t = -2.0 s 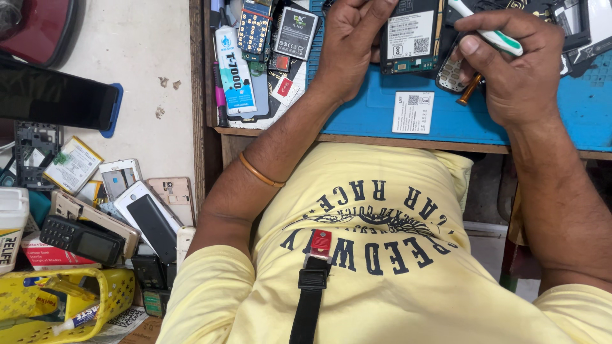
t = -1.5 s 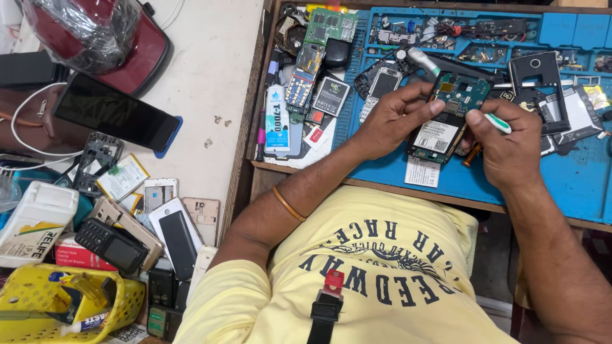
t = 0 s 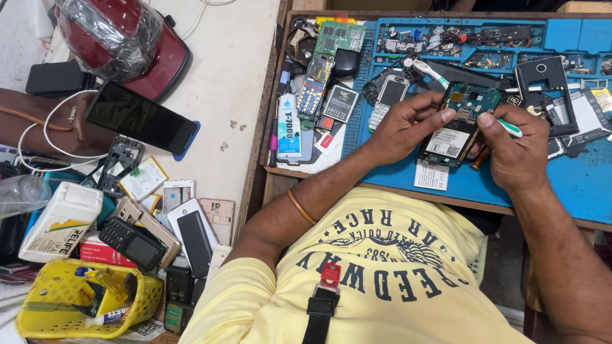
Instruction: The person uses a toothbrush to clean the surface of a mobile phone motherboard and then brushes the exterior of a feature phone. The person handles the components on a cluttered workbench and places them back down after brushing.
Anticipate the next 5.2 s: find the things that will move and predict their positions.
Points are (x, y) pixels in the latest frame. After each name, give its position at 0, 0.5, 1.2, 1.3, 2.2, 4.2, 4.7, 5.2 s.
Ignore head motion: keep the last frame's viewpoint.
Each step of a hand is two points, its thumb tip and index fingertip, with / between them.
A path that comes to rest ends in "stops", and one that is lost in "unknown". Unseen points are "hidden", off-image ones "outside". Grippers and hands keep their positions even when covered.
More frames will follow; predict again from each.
opened smartphone with exposed green motherboard: (458, 124) (447, 132) (445, 124) (445, 124) (440, 132) (443, 141) (444, 144) (443, 132)
green and white toothbrush: (467, 97) (458, 103) (453, 99) (455, 100) (445, 92) (449, 97) (450, 103) (451, 91)
left hand: (448, 117)/(456, 110) (442, 123)/(449, 113) (433, 114)/(438, 115) (431, 114)/(436, 115) (432, 115)/(432, 114) (140, 145)/(95, 119) unknown
right hand: (484, 118)/(474, 126) (472, 122)/(465, 130) (474, 114)/(467, 122) (473, 113)/(465, 124) (461, 117)/(457, 119) (461, 123)/(459, 128) (465, 123)/(462, 128) (466, 114)/(459, 120)

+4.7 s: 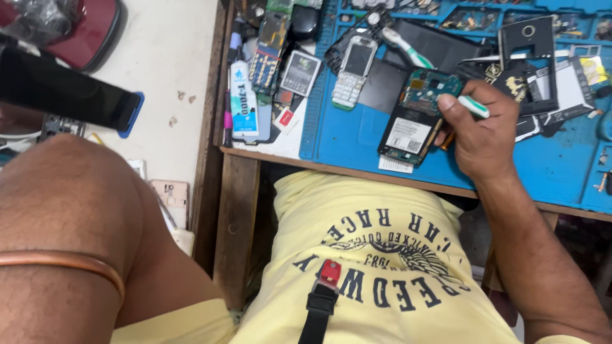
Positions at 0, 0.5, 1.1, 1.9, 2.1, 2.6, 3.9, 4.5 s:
opened smartphone with exposed green motherboard: (420, 118) (420, 105) (403, 113) (389, 101) (389, 99) (392, 97) (383, 96) (383, 97)
green and white toothbrush: (430, 69) (433, 54) (408, 58) (396, 52) (397, 51) (404, 49) hidden hidden
right hand: (445, 94)/(441, 99) (447, 84)/(438, 90) (428, 90)/(422, 95) (415, 89)/(406, 80) (413, 93)/(406, 81) (417, 93)/(411, 85) outside outside

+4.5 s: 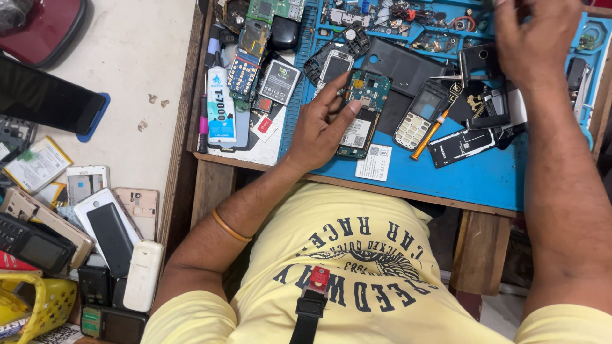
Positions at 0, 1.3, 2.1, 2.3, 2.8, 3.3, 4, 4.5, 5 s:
opened smartphone with exposed green motherboard: (361, 115) (345, 100) (380, 123) (423, 92) (436, 89) stops
green and white toothbrush: hidden (434, 79) (383, 70) (436, 39) (445, 31) (453, 31) (464, 27) (460, 29) (456, 29)
silver keypad feature phone: (334, 73) (334, 73) (334, 73) (334, 73) (334, 80) (354, 99) (332, 103) (319, 65) (330, 73)
left hand: (356, 106)/(352, 71) (337, 92)/(333, 59) (367, 122)/(366, 85) (378, 137)/(380, 103) (336, 84)/(329, 49) (355, 115)/(348, 64) (331, 117)/(326, 49) (322, 70)/(310, 13) (343, 95)/(330, 45)
right hand: (511, 8)/(508, 13) (420, 125)/(431, 108) (401, 107)/(396, 111) (443, 85)/(434, 91) (466, 80)/(454, 87) (466, 79)/(454, 89) (472, 77)/(458, 92) (469, 78)/(455, 90) (464, 77)/(453, 91)

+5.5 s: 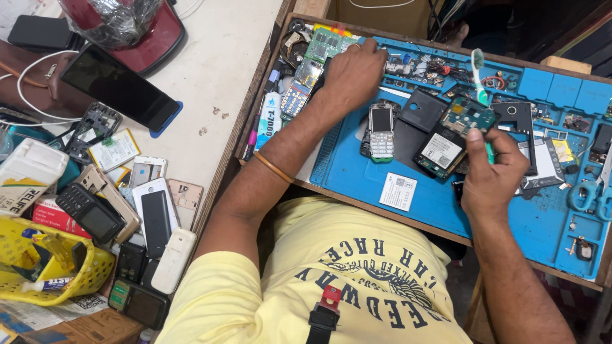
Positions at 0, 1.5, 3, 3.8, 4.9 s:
opened smartphone with exposed green motherboard: (453, 138) (426, 163) (425, 155) stops
green and white toothbrush: (483, 100) (453, 117) (467, 114) (464, 112) (422, 115)
silver keypad feature phone: (382, 132) (382, 132) (373, 131) (369, 136) (371, 117)
small circuit board strip with metal plate: hidden (427, 137) (442, 137) (442, 137) (407, 135)
left hand: (372, 76)/(376, 60) (408, 146)/(414, 137) (375, 166)/(378, 160) (364, 174)/(368, 166) (387, 131)/(396, 119)
right hand: (471, 132)/(468, 136) (455, 155)/(444, 148) (474, 139)/(461, 145) (471, 141)/(458, 148) (426, 137)/(422, 138)

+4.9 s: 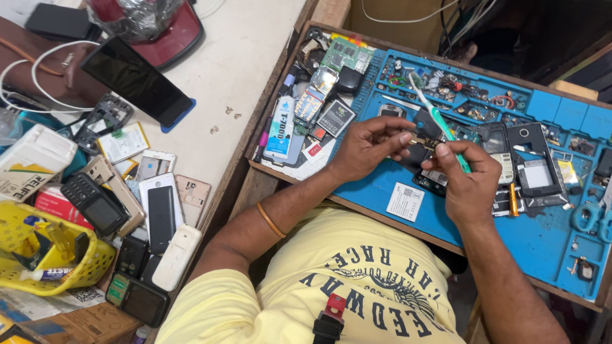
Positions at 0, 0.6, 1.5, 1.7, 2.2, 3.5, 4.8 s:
green and white toothbrush: (441, 124) (442, 124) (439, 125) (446, 120) (439, 130) (466, 125) (465, 124)
small circuit board strip with metal plate: (424, 142) (420, 138) (417, 144) (420, 147) (422, 157) (450, 150) (448, 148)
left hand: (404, 138)/(413, 126) (405, 148)/(412, 122) (403, 153)/(407, 134) (404, 156)/(408, 136) (411, 166)/(416, 145) (400, 66)/(398, 61) (409, 50)/(408, 49)
right hand: (443, 146)/(438, 147) (447, 148)/(439, 148) (434, 155)/(432, 146) (436, 156)/(436, 147) (433, 158)/(435, 156) (451, 153)/(458, 153) (451, 154)/(456, 154)

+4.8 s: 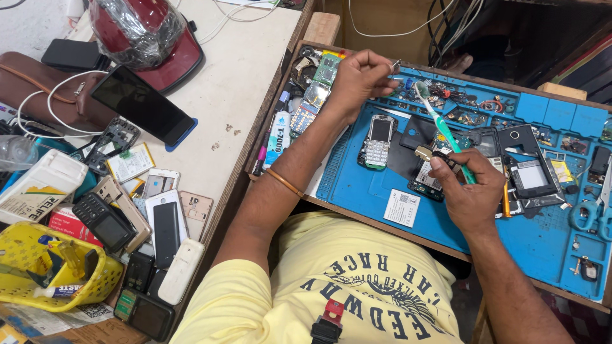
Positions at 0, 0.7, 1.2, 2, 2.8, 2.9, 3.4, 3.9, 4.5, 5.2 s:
small circuit board strip with metal plate: (432, 156) (430, 157) (431, 156) (439, 153) (435, 155) (451, 153) stops
tiny metal phone component: (395, 65) (397, 58) (400, 64) (404, 80) (408, 75) (398, 67) (395, 60) (395, 61) (406, 63) (403, 60)
left hand: (389, 66)/(388, 66) (397, 67)/(403, 46) (402, 71)/(399, 57) (410, 83)/(407, 75) (408, 76)/(414, 69) (404, 69)/(410, 59) (399, 64)/(406, 50) (396, 62)/(406, 54) (403, 68)/(412, 63) (400, 65)/(412, 53)
right hand: (434, 162)/(441, 162) (433, 161)/(440, 161) (434, 162)/(440, 163) (444, 156)/(446, 158) (439, 157)/(441, 160) (444, 155)/(446, 158) stops

